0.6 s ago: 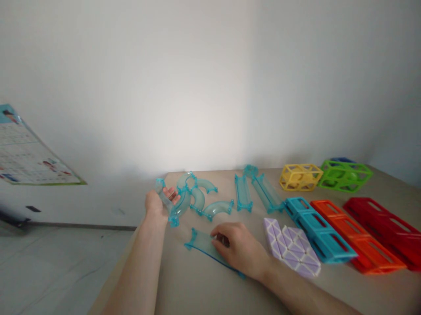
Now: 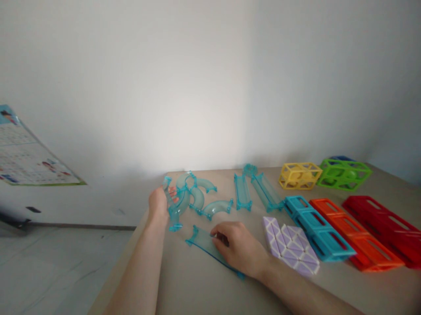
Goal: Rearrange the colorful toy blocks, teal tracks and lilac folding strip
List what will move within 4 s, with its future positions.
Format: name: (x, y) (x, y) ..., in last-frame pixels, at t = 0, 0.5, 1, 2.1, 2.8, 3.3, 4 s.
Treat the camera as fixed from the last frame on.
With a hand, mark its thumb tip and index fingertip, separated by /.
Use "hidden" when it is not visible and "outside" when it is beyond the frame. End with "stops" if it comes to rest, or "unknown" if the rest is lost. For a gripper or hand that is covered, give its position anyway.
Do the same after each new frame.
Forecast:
wavy teal track: (173, 206) (185, 228) (179, 218) hidden (183, 221) stops
large curved teal track: (217, 207) (217, 207) (217, 207) (218, 209) (190, 173) (186, 181) (180, 186)
left hand: (170, 187)/(172, 190) (190, 197)/(189, 204) (176, 194)/(179, 201) (206, 219)/(213, 220) (179, 177)/(181, 178) (182, 179)/(180, 182) (181, 184)/(181, 182)
right hand: (217, 239)/(211, 239) (217, 239)/(210, 239) (215, 237)/(211, 239) (217, 233)/(220, 244) (217, 233)/(211, 229) (208, 225)/(202, 221) (207, 207)/(200, 208)

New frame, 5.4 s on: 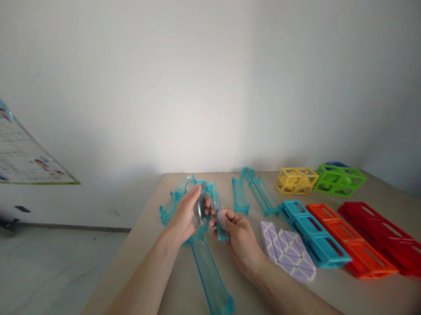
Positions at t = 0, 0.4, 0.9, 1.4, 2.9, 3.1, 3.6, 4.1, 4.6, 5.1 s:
large curved teal track: (200, 208) (204, 210) (205, 219) (198, 210) (199, 193) (202, 193) (210, 200) (215, 200) (214, 200) (211, 209)
large curved teal track: (219, 213) (221, 210) (215, 216) (207, 205) (219, 204) (220, 204) (218, 205) (218, 204) (218, 204) (215, 214)
left hand: (202, 186)/(210, 204) (204, 189)/(212, 202) (209, 189)/(216, 192) (193, 185)/(202, 185) (194, 187)/(199, 190) (200, 192)/(203, 197) (199, 192)/(200, 192) (212, 197)/(204, 186) (209, 195)/(206, 189) (211, 196)/(209, 186)
right hand: (218, 210)/(213, 222) (220, 207)/(215, 216) (215, 212)/(214, 223) (222, 211)/(215, 210) (235, 216)/(231, 212) (236, 216)/(231, 212) (234, 217)/(229, 206) (231, 216)/(227, 203) (229, 217)/(226, 203) (215, 224)/(214, 206)

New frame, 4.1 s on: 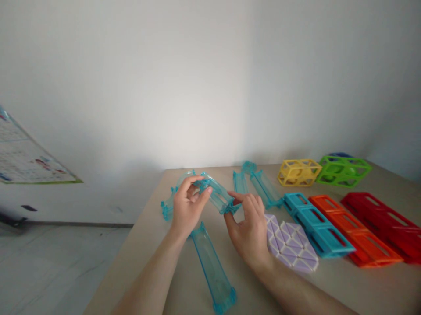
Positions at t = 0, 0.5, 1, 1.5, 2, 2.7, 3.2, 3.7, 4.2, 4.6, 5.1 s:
long wavy teal track: (211, 265) (211, 265) (211, 265) (211, 265) (211, 265) (211, 265) (211, 265) (206, 259) (211, 257) (211, 257) (210, 250)
wavy teal track: hidden hidden hidden hidden hidden hidden hidden (181, 214) (182, 213) (182, 211) (192, 236)
large curved teal track: (216, 194) (216, 194) (213, 203) (215, 215) (219, 225) (286, 212) (240, 240) (242, 236) stops
large curved teal track: (219, 198) (219, 198) (216, 207) (217, 218) (220, 227) (288, 216) (240, 243) (243, 239) stops
left hand: (213, 191)/(204, 180) (210, 189)/(206, 184) (212, 191)/(209, 180) (212, 192)/(212, 188) (214, 205)/(219, 200) (211, 191)/(210, 199) (207, 191)/(208, 198) (169, 181)/(170, 182) (187, 193)/(181, 185) (178, 186)/(178, 181) (204, 204)/(205, 204)
right hand: (232, 209)/(229, 196) (231, 210)/(227, 197) (216, 218)/(215, 200) (218, 215)/(219, 221) (227, 217)/(226, 222) (284, 197)/(282, 206) (248, 227)/(246, 230) (205, 275)/(198, 243) (212, 265)/(203, 242) (210, 261)/(204, 235) (206, 253)/(205, 228)

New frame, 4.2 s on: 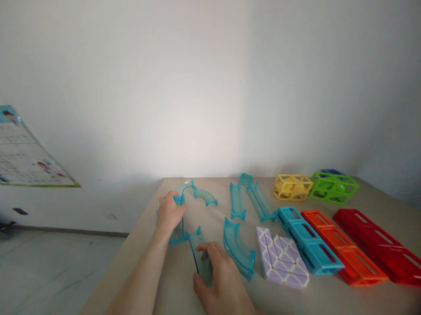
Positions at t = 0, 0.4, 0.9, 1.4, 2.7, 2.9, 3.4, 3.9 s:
long wavy teal track: (204, 270) (204, 269) (204, 262) (210, 257) (207, 267) (208, 268) stops
wavy teal track: (178, 222) (178, 221) (187, 246) (188, 248) (187, 244) stops
small curved teal track: (167, 213) (167, 213) (167, 213) (167, 213) (167, 213) (167, 213) (172, 208) (170, 205)
left hand: (184, 203)/(179, 194) (176, 195)/(176, 190) (200, 214)/(201, 214) (202, 201)/(205, 210) unknown
right hand: (204, 278)/(197, 254) (202, 273)/(198, 246) (200, 264)/(199, 239) (208, 248)/(207, 235) (207, 248)/(206, 235) stops

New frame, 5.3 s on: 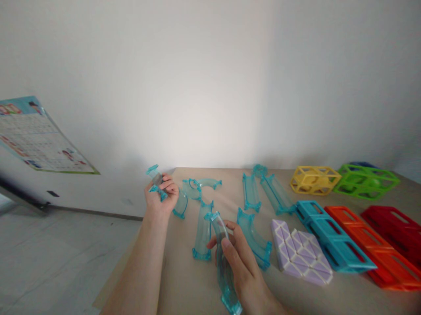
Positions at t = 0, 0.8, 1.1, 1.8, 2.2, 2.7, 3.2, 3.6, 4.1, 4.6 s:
long wavy teal track: (224, 261) (223, 260) (223, 260) (226, 254) (229, 250) (233, 250) (229, 241) (229, 241) (222, 242) (238, 253)
wavy teal track: (204, 231) (204, 231) (204, 231) (204, 231) (205, 234) (203, 222) (222, 232) (221, 233) (198, 214) (207, 214)
small curved teal track: (157, 181) (183, 190) (185, 195) (183, 200) stops
left hand: (163, 178)/(162, 176) (190, 185)/(189, 188) (191, 174)/(194, 189) (188, 189)/(186, 187) (215, 207)/(211, 204) (214, 187)/(217, 193) (228, 199)/(231, 199) (229, 200)/(231, 199) (206, 183)/(215, 187) (207, 180)/(212, 183)

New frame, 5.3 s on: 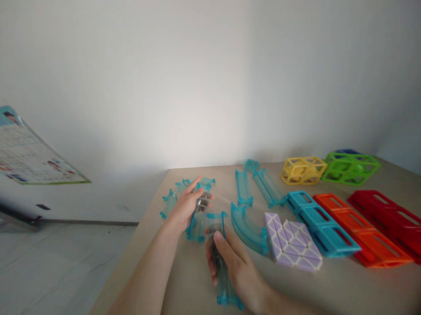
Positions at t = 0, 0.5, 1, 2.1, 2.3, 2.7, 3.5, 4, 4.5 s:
long wavy teal track: (222, 260) (221, 264) (218, 265) (218, 261) (217, 260) (218, 265) (216, 278) stops
wavy teal track: (199, 217) (203, 217) (208, 219) (203, 224) stops
small curved teal track: (181, 216) (181, 216) (181, 216) (181, 216) (181, 216) (188, 216) (184, 181) (171, 174) (163, 170)
left hand: (205, 189)/(202, 178) (211, 200)/(204, 186) (207, 205)/(208, 193) (191, 194)/(191, 195) (197, 199)/(195, 195) (196, 196)/(199, 197) (185, 180)/(187, 180) (167, 172)/(165, 178) (156, 176)/(153, 178)
right hand: (216, 231)/(209, 246) (211, 231)/(208, 244) (208, 240)/(206, 247) (215, 242)/(207, 231) (217, 243)/(213, 221) (216, 249)/(213, 224) (217, 248)/(205, 236) (215, 252)/(204, 239) (216, 253)/(204, 241)

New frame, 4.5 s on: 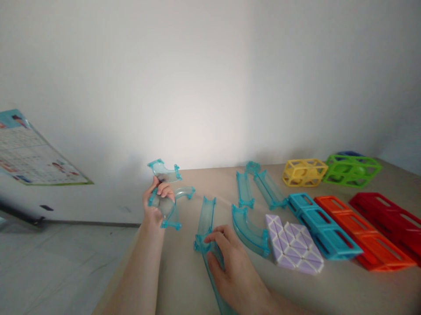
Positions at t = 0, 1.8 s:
small curved teal track: (164, 210) (218, 192)
small curved teal track: (164, 171) (211, 172)
left hand: (158, 177)/(155, 180) (202, 140)/(205, 149)
right hand: (216, 254)/(205, 242) (213, 182)/(210, 179)

